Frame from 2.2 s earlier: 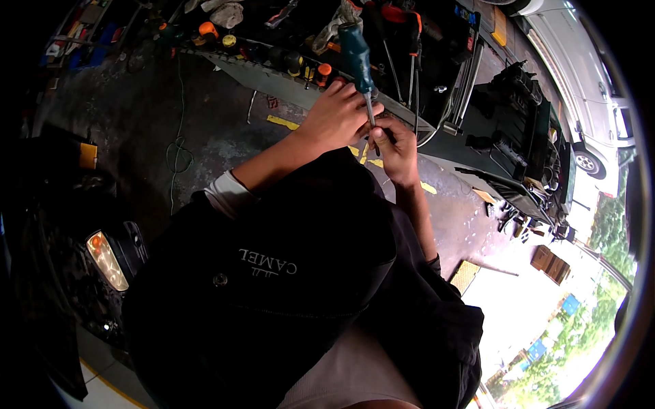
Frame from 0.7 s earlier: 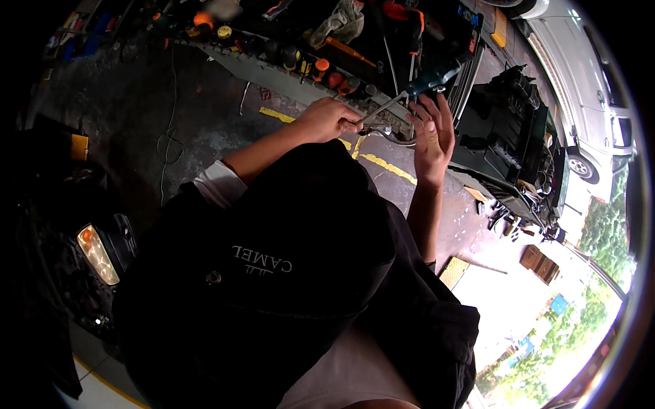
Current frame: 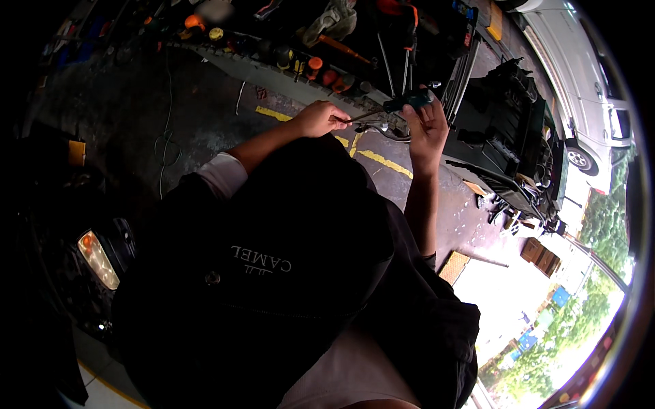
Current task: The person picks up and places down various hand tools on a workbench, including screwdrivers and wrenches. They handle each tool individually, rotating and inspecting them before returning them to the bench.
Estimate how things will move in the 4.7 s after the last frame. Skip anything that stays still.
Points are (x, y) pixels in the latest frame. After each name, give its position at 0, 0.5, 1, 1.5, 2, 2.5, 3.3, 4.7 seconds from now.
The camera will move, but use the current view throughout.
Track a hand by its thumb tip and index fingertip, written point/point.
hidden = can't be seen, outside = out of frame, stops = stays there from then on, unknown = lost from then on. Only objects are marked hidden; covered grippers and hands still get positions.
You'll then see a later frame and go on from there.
teal-handled screwdriver: (397, 104) (384, 96) (382, 93) (381, 95) (376, 97) (367, 93) (358, 92) (358, 92)
black screwdriver with red cap: (378, 34) (378, 34) (378, 34) (378, 34) (378, 34) (378, 34) (374, 22) (424, 68)
left hand: (346, 127)/(348, 122) (347, 114)/(350, 112) (351, 113)/(353, 111) (348, 108)/(348, 109) (350, 111)/(349, 110) (350, 114)/(345, 103) (333, 98)/(340, 88) (341, 88)/(356, 95)
right hand: (405, 107)/(419, 87) (390, 102)/(402, 80) (384, 100)/(390, 76) (381, 105)/(387, 82) (375, 107)/(382, 85) (373, 105)/(381, 87) (371, 32)/(383, 29) (440, 72)/(430, 56)

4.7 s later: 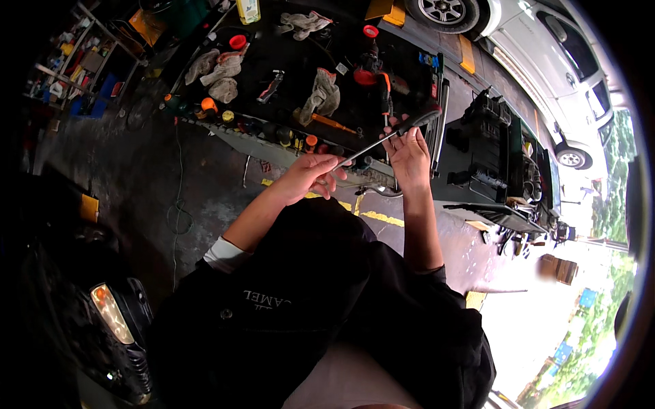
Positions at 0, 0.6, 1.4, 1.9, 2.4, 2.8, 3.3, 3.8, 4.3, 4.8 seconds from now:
black screwdriver with red cap: (397, 131) (410, 157) (423, 183) (416, 184) (397, 176) (377, 161) (367, 147) (363, 152) (362, 154) (363, 157)
left hand: (334, 159)/(348, 163) (331, 167)/(343, 170) (342, 186)/(353, 188) (344, 204)/(353, 199) (340, 204)/(344, 195) (341, 187)/(347, 182) (340, 175)/(343, 172) stops
right hand: (414, 129)/(404, 117) (426, 160)/(420, 142) (451, 183)/(445, 168) (445, 183)/(448, 167) (425, 170)/(425, 146) (399, 167)/(402, 141) (383, 159)/(383, 135) (381, 163)/(382, 140) (379, 166)/(379, 144) (379, 167)/(379, 146)

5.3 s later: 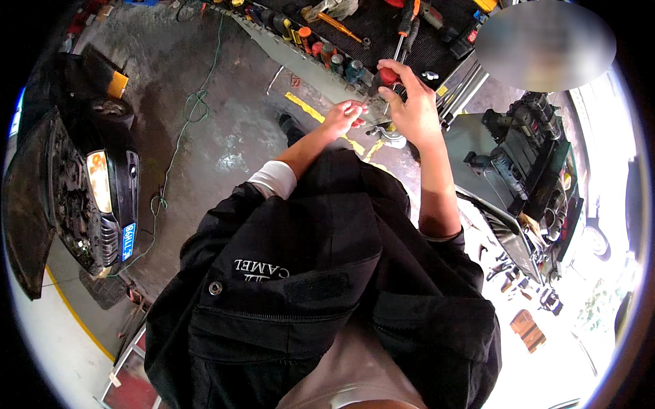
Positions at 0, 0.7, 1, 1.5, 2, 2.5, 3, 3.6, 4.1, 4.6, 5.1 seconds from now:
orange and black screwdriver: (403, 30) (403, 30) (403, 30) (403, 30) (398, 32) (420, 34) (433, 130) (430, 140) (421, 139) (411, 132) (412, 129)
left hand: (359, 106)/(363, 108) (361, 104)/(361, 103) (358, 110)/(359, 105) (364, 71)/(371, 69) (399, 47)/(392, 49) (411, 54)/(408, 51) (402, 134)/(404, 124) (396, 142)/(405, 133) (387, 142)/(396, 133) (379, 137)/(386, 127) (377, 138)/(382, 130)
right hand: (381, 91)/(383, 65) (381, 91)/(377, 68) (377, 91)/(378, 73) (402, 84)/(405, 80) (395, 116)/(398, 109) (402, 125)/(404, 116) (421, 128)/(427, 111) (408, 140)/(427, 119) (399, 142)/(421, 116) (394, 135)/(414, 111) (398, 131)/(413, 109)

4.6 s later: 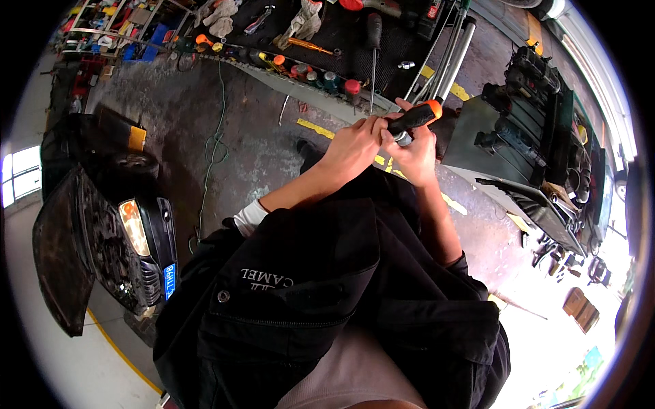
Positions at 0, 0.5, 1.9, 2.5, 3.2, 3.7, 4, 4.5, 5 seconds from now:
orange and black screwdriver: (398, 125) (398, 122) (413, 127) (412, 127) (408, 126) (406, 125) (405, 125) (396, 107) (384, 95)
long black flathead screwdriver with red cap: (375, 48) (375, 48) (375, 48) (370, 41) (361, 36) stops
left hand: (373, 139)/(377, 127) (372, 140)/(374, 131) (376, 129)/(373, 127) (352, 96)/(361, 104) (318, 81)/(329, 89) (321, 87)/(330, 93) (346, 124)/(351, 124) (361, 133)/(366, 133) (366, 119)/(371, 118)
right hand: (383, 133)/(397, 104) (386, 128)/(395, 103) (406, 122)/(421, 107) (405, 122)/(420, 108) (399, 123)/(413, 108) (396, 124)/(411, 107) (396, 123)/(408, 105) (385, 106)/(396, 86) (372, 101)/(381, 77)

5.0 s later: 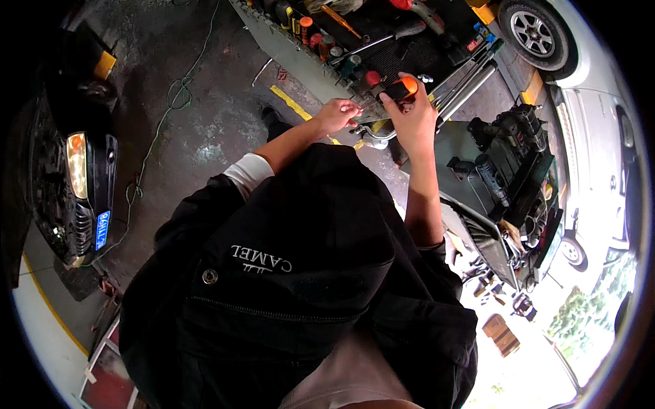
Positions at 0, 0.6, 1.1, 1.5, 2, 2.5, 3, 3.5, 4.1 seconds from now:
long black flathead screwdriver with red cap: (395, 36) (395, 36) (395, 36) (395, 36) (395, 36) (395, 36) (398, 37) (384, 48) (381, 58)
left hand: (357, 110)/(360, 110) (357, 105)/(361, 106) (361, 108)/(363, 106) (358, 109)/(360, 108) (333, 72)/(342, 78) (335, 57)/(342, 65) (344, 57)/(351, 63) (325, 70)/(332, 77) (289, 77)/(295, 84)
right hand: (383, 98)/(401, 80) (381, 96)/(397, 73) (383, 101)/(390, 76) (381, 103)/(387, 78) (393, 102)/(407, 85) (402, 114)/(408, 103) (406, 105)/(402, 94) (415, 50)/(415, 45) (420, 52)/(412, 44)

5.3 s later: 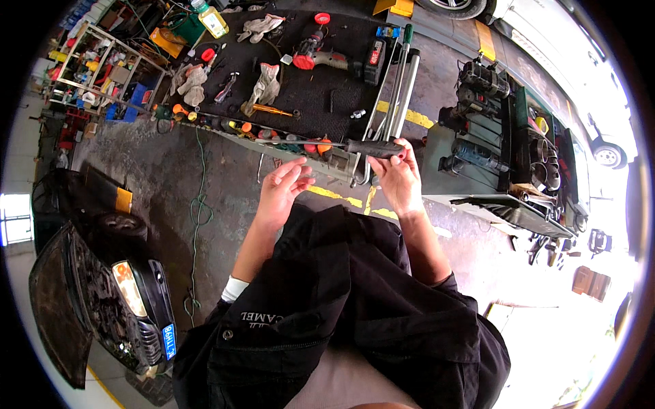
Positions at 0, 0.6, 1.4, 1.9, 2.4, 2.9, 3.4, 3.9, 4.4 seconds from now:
long black flathead screwdriver with red cap: (348, 146) (330, 159) (331, 160) (366, 154) (381, 158) (389, 160) (392, 161) (377, 157) (370, 149)
left hand: (295, 169)/(304, 160) (292, 162)/(299, 156) (296, 168)/(303, 159) (311, 177)/(309, 173) (315, 183)/(310, 181) (324, 190)/(317, 186) (333, 197)/(327, 193) (331, 194)/(329, 198) (334, 190)/(329, 197)
right hand: (395, 157)/(397, 141) (374, 171)/(378, 146) (371, 165)/(370, 155) (403, 153)/(398, 139) (415, 155)/(410, 136) (424, 159)/(421, 131) (426, 160)/(422, 138) (406, 151)/(401, 127) (390, 141)/(384, 115)

